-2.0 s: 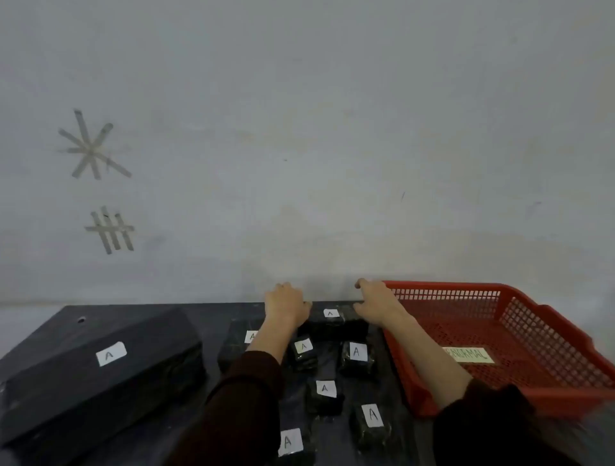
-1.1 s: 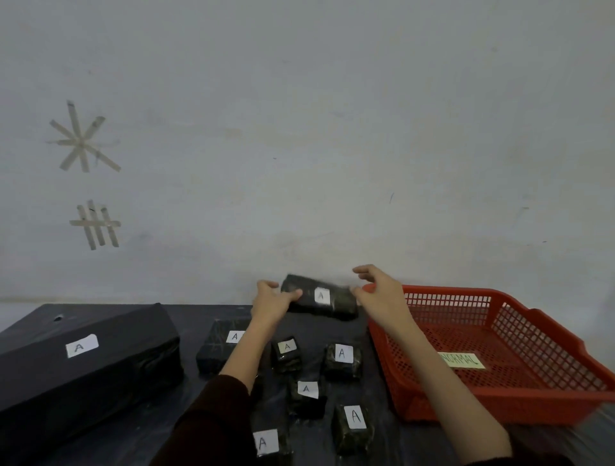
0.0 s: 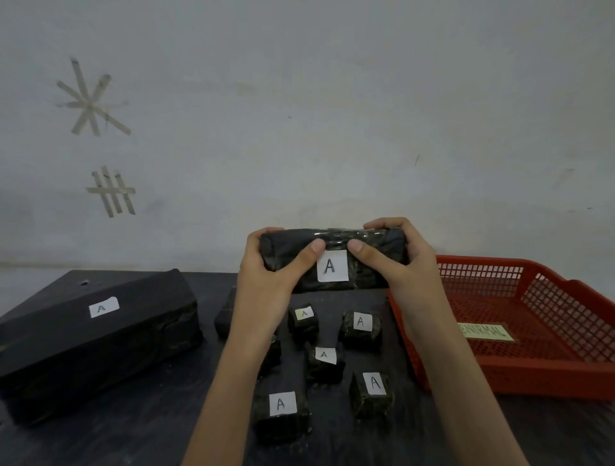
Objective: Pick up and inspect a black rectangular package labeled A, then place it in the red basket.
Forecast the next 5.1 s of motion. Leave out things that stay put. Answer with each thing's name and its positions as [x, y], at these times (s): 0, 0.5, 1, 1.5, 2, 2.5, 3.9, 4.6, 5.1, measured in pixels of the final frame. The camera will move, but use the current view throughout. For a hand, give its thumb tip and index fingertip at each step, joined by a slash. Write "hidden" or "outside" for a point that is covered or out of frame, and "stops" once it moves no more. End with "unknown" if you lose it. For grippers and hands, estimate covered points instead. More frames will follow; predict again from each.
black rectangular package labeled A: [333, 258] [337, 254] [342, 252] [346, 244] [348, 249] [343, 250] [341, 262] [331, 262] [343, 262]
left hand: [321, 243]/[293, 228] [322, 248]/[293, 218] [323, 249]/[293, 217] [327, 246]/[310, 226] [342, 253]/[309, 231] [334, 249]/[308, 233] [334, 257]/[301, 229] [326, 258]/[294, 230] [321, 246]/[310, 239]
right hand: [350, 245]/[364, 229] [354, 255]/[369, 227] [359, 262]/[378, 227] [364, 238]/[373, 224] [351, 250]/[383, 228] [356, 241]/[378, 231] [349, 247]/[376, 229] [342, 275]/[363, 230] [366, 243]/[377, 227]

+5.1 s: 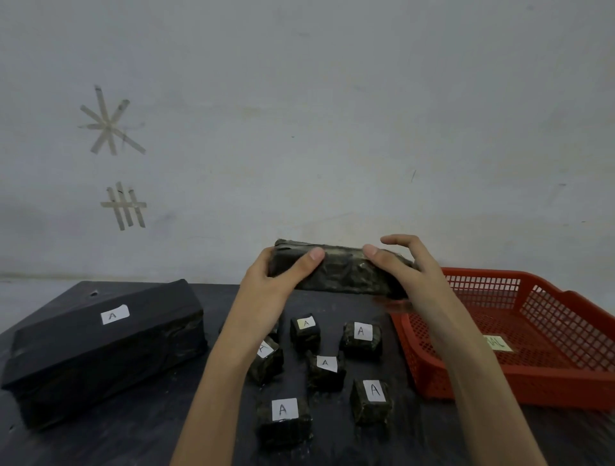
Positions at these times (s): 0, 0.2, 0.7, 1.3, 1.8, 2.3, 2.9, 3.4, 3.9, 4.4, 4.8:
black rectangular package labeled A: [341, 268] [343, 263] [331, 261] [344, 255] [337, 257] [337, 253] [334, 245] [342, 251] [336, 261] [338, 275] [335, 273]
left hand: [321, 253]/[312, 249] [332, 261]/[313, 253] [318, 261]/[306, 255] [360, 254]/[342, 236] [336, 255]/[334, 235] [337, 256]/[331, 235] [279, 247]/[301, 236] [332, 244]/[321, 225] [339, 267]/[329, 236] [331, 262]/[340, 262] [292, 247]/[309, 255]
right hand: [363, 252]/[374, 238] [349, 272]/[368, 236] [348, 274]/[363, 237] [325, 277]/[357, 214] [348, 265]/[346, 231] [345, 267]/[351, 233] [379, 252]/[368, 240] [324, 279]/[356, 223] [347, 262]/[345, 243] [348, 254]/[348, 248] [364, 273]/[368, 254]

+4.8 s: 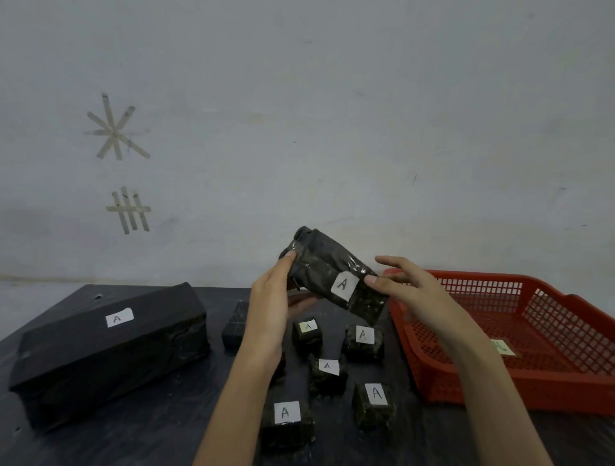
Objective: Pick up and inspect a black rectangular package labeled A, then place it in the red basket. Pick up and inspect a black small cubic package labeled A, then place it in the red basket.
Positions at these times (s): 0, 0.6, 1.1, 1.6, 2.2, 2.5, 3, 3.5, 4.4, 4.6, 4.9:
black rectangular package labeled A: [336, 276] [459, 266] [451, 311] [448, 312] [463, 321] stops
small black cubic package labeled A: [363, 342] [363, 342] [363, 342] [363, 342] [366, 342] [357, 302] [327, 270] [339, 282] [351, 284] stops
left hand: [294, 250]/[311, 259] [399, 304]/[380, 282] [431, 321]/[399, 288] [424, 304]/[403, 288] [361, 356]/[356, 322] [367, 322]/[349, 288] [333, 268]/[316, 233] [334, 267]/[327, 245] [343, 274]/[336, 257] stops
right hand: [366, 276]/[369, 258] [480, 277]/[483, 271] [466, 307]/[473, 310] [444, 308]/[459, 305] [408, 322]/[411, 324] [410, 301]/[411, 301] [347, 254]/[337, 241] [353, 275]/[346, 256] [359, 278]/[352, 261] [354, 275]/[356, 259] [351, 287]/[351, 259]

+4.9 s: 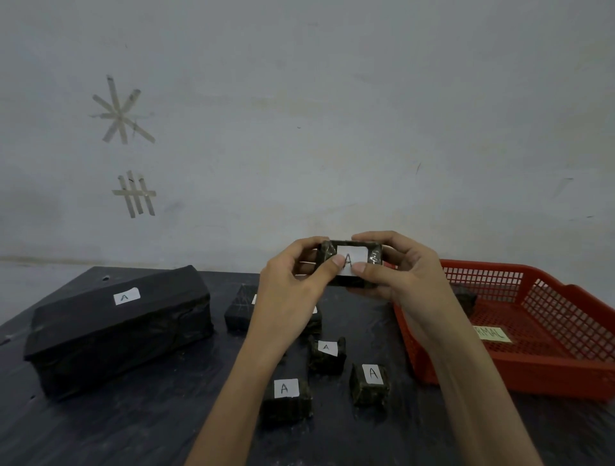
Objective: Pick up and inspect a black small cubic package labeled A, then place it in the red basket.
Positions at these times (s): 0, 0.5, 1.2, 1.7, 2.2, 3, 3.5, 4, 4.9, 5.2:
small black cubic package labeled A: [350, 263] [348, 253] [345, 257] [334, 260] [331, 261] [315, 265] [326, 266] [334, 260] [345, 264] [340, 267]
left hand: [340, 256]/[336, 240] [333, 242]/[334, 240] [345, 252]/[338, 245] [334, 253]/[325, 253] [330, 246]/[333, 246] [304, 241]/[305, 245] [328, 257]/[322, 260] [322, 252]/[314, 241] [338, 258]/[334, 248] [337, 261]/[337, 253]
right hand: [350, 269]/[351, 241] [357, 267]/[351, 230] [344, 264]/[352, 245] [336, 270]/[339, 239] [338, 259]/[339, 247] [332, 269]/[334, 229] [337, 270]/[338, 253] [327, 269]/[341, 246] [351, 266]/[335, 247] [347, 270]/[336, 252]

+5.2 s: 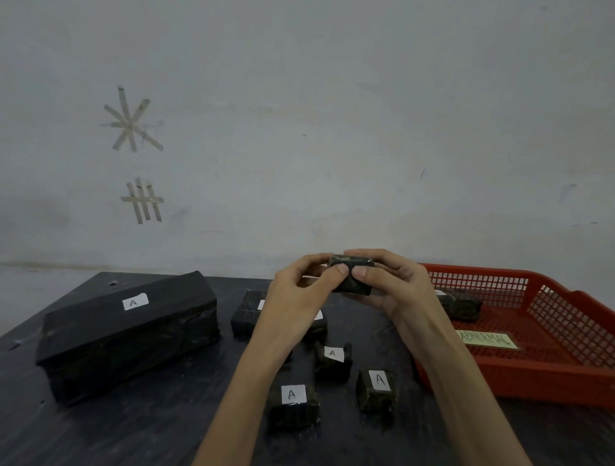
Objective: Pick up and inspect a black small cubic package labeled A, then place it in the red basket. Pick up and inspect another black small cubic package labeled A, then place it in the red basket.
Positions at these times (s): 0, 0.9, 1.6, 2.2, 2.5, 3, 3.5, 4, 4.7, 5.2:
small black cubic package labeled A: [351, 274] [341, 256] [349, 284] [350, 288] [350, 284] [416, 294] [444, 314] [425, 318] [428, 320] [428, 322]
small black cubic package with yellowish A label: [318, 325] [318, 325] [318, 325] [318, 325] [318, 325] [318, 325] [318, 325] [318, 325] [318, 326] [330, 311]
left hand: [345, 267]/[345, 259] [358, 268]/[329, 227] [342, 268]/[343, 267] [341, 269]/[350, 265] [334, 267]/[342, 266] [384, 282]/[390, 273] [418, 292]/[405, 280] [415, 291]/[403, 277] [324, 313]/[307, 300] [339, 323]/[324, 295]
right hand: [355, 277]/[343, 258] [362, 262]/[349, 248] [351, 273]/[344, 272] [351, 273]/[347, 274] [354, 272]/[344, 267] [421, 293]/[425, 282] [451, 315]/[453, 307] [433, 315]/[435, 311] [438, 317]/[443, 313] [431, 299]/[436, 292]

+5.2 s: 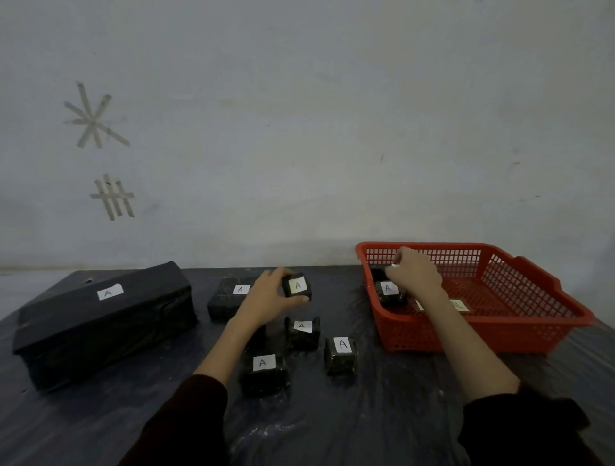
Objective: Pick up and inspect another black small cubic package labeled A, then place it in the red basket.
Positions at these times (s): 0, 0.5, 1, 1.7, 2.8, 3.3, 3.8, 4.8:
small black cubic package with yellowish A label: [296, 287] [302, 245] [307, 239] [301, 238] [305, 235] [296, 233] [305, 243] [290, 243]
left hand: [307, 299]/[294, 275] [322, 265]/[303, 227] [313, 251]/[301, 216] [308, 245]/[301, 216] [309, 237]/[308, 235] [293, 222]/[295, 225] [311, 240]/[306, 225] [287, 224]/[306, 247]
right hand: [391, 272]/[395, 265] [318, 235]/[316, 222] [322, 241]/[322, 221] [313, 250]/[315, 221] [315, 242]/[314, 231] [311, 241]/[312, 209] [312, 242]/[307, 231] [302, 253]/[301, 221]

